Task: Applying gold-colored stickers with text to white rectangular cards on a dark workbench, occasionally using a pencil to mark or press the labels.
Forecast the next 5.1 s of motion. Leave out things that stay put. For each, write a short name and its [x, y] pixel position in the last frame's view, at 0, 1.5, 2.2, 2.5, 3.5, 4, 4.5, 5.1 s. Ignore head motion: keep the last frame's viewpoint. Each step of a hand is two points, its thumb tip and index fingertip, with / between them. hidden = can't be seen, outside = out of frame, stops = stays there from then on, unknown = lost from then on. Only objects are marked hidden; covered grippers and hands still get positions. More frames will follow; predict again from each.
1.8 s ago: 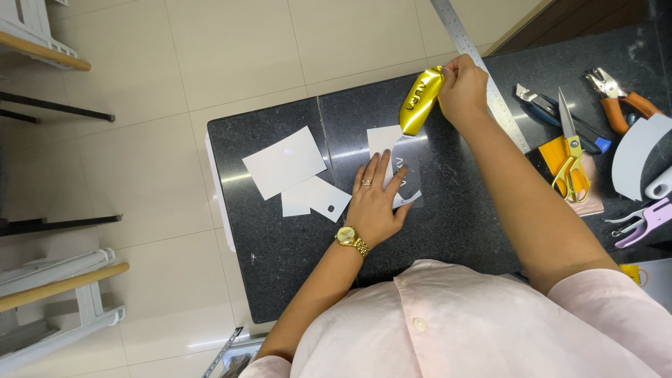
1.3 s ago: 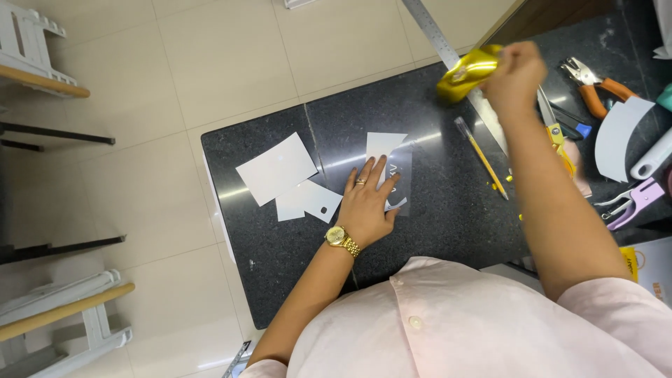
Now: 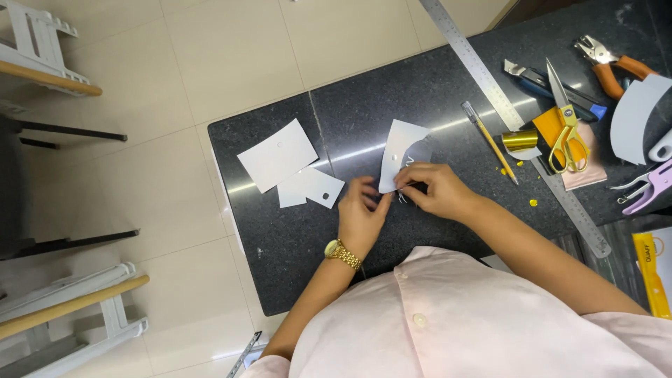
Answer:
clear sheet with AURA PRO lettering: [405, 162] [413, 178] [414, 179] [415, 180] [415, 180] [416, 177] stops
long gold foil strip with white back: [396, 154] [407, 165] [413, 163] [412, 158] [421, 167] [418, 147] [414, 139] [422, 128]
left hand: [389, 195]/[371, 182] [398, 202]/[396, 185] [401, 200]/[396, 188] [402, 202]/[396, 190] [401, 201]/[398, 175] stops
right hand: [400, 188]/[397, 188] [420, 160]/[423, 162] [433, 159]/[434, 163] [429, 148]/[433, 151] [443, 164]/[435, 153] [441, 135]/[431, 127] [433, 115]/[421, 113] [449, 104]/[438, 101]

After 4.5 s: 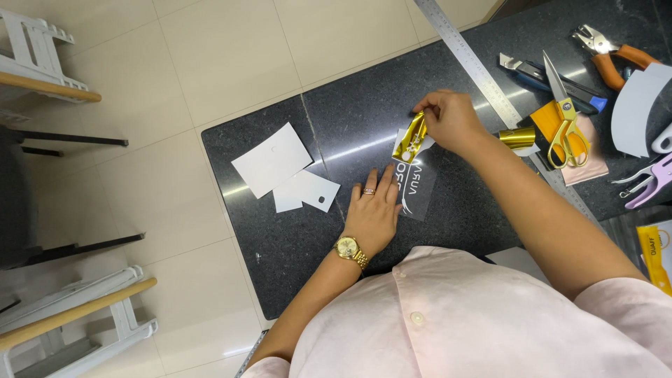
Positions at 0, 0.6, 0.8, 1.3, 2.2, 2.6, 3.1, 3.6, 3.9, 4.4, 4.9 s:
long gold foil strip with white back: [411, 140] [418, 128] [421, 127] [417, 149] [408, 152] [412, 151] [413, 149] [421, 144] [427, 143] [431, 144] [437, 164]
left hand: [400, 206]/[395, 180] [400, 206]/[394, 180] [401, 208]/[394, 182] [406, 212]/[397, 170] [409, 212]/[398, 169] [409, 212]/[399, 158] [411, 213]/[400, 157] [412, 214]/[400, 158] [412, 213]/[400, 158] [416, 214]/[399, 159] [421, 219]/[404, 151]
right hand: [428, 115]/[417, 113] [445, 103]/[434, 100] [451, 103]/[438, 99] [426, 146]/[431, 137] [416, 145]/[419, 146] [426, 144]/[428, 146] [431, 144]/[432, 146] [441, 141]/[442, 144] [448, 141]/[448, 142] [454, 144]/[453, 145] [419, 148]/[418, 131]

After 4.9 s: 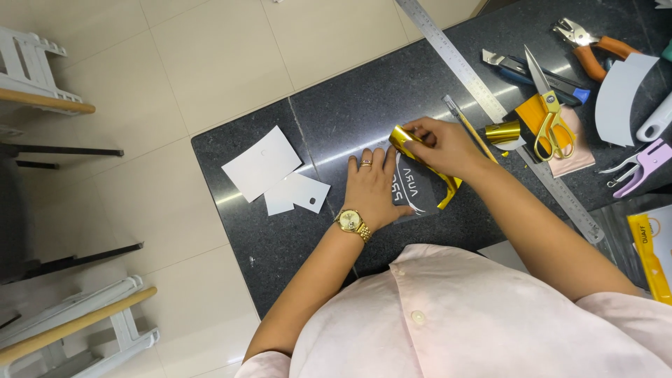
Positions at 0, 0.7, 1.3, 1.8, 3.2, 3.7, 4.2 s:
clear sheet with AURA PRO lettering: [410, 181] [408, 182] [408, 185] [407, 186] [406, 180] [402, 182] [386, 116]
long gold foil strip with white back: [425, 161] [414, 160] [411, 162] [409, 162] [581, 95] [551, 99] [551, 99]
left hand: [411, 216]/[392, 149] [413, 215]/[391, 150] [413, 217]/[392, 149] [413, 218]/[392, 149] [414, 214]/[386, 149] [339, 198]/[327, 190] [243, 181]/[216, 169]
right hand: [407, 146]/[405, 129] [422, 155]/[416, 142] [422, 160]/[419, 152] [422, 166]/[417, 157] [618, 62]/[622, 50] [415, 230]/[421, 215] [416, 144]/[416, 128]

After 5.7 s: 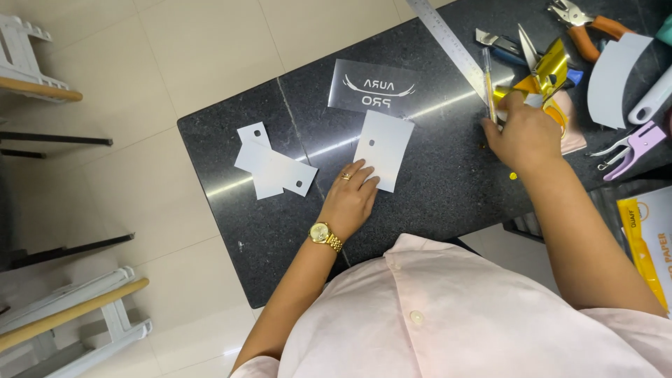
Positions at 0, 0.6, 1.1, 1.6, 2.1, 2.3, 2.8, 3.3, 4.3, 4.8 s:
yellow pencil-like craft knife: [489, 92] [497, 163] [444, 215] [439, 219] [425, 229] [426, 231] [439, 219] stops
left hand: [374, 188]/[378, 180] [375, 195]/[385, 186] [378, 199]/[389, 188] stops
right hand: [485, 121]/[507, 109] [475, 160]/[486, 155] [395, 196]/[403, 198] [396, 195]/[405, 203] [396, 201]/[409, 211] [395, 203]/[410, 211] [397, 195]/[406, 205] stops

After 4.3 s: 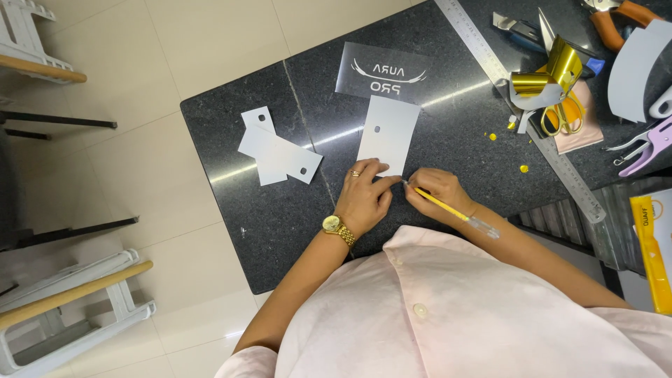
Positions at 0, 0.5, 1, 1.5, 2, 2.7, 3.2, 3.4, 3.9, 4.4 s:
yellow pencil-like craft knife: [448, 208] [449, 205] [444, 216] [450, 203] [454, 191] [473, 111] stops
left hand: [386, 188]/[398, 180] [384, 188]/[397, 180] [386, 189]/[398, 181] [384, 188]/[397, 180] [387, 184]/[397, 179] [394, 176]/[392, 178] [388, 172]/[390, 171] [382, 174]/[391, 171] [383, 178]/[389, 168] [388, 175]/[389, 169]
right hand: [404, 184]/[414, 193] [405, 183]/[415, 193] [404, 185]/[414, 196] [405, 182]/[411, 190] [409, 179]/[412, 183] [457, 139]/[461, 148] [402, 178]/[397, 174] [398, 178]/[397, 176] [395, 177]/[397, 170] [391, 165]/[398, 164]

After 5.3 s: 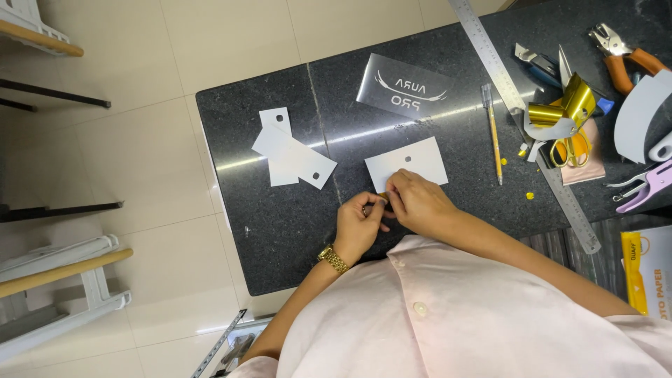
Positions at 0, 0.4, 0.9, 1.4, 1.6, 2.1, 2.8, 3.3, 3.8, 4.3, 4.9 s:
large white vinyl sheet: [406, 166] [401, 167] [401, 165] [404, 165] [401, 162] [398, 165] [397, 161] [396, 161] [397, 160] [392, 162] [385, 161]
gold foil strip with letter cutouts: hidden [386, 186] [384, 185] [388, 181] [386, 184] [398, 181] [410, 171] [418, 163] [428, 158] [431, 156] [432, 154]
left hand: [382, 202]/[388, 201] [380, 204]/[385, 205] [378, 203]/[380, 200] [379, 197]/[379, 183] [380, 195]/[377, 181] [376, 194]/[372, 180] [374, 191]/[371, 177] [371, 191]/[367, 178] [370, 191]/[367, 177] [365, 190]/[355, 182] [359, 189]/[373, 187]
right hand: [391, 193]/[394, 196] [398, 180]/[399, 182] [389, 182]/[388, 177] [389, 186]/[388, 172] [387, 189]/[387, 176] [404, 171]/[400, 159] [420, 161]/[419, 149] [433, 151]/[437, 138] [450, 144]/[455, 130] [453, 142]/[455, 132] [461, 141]/[444, 137]

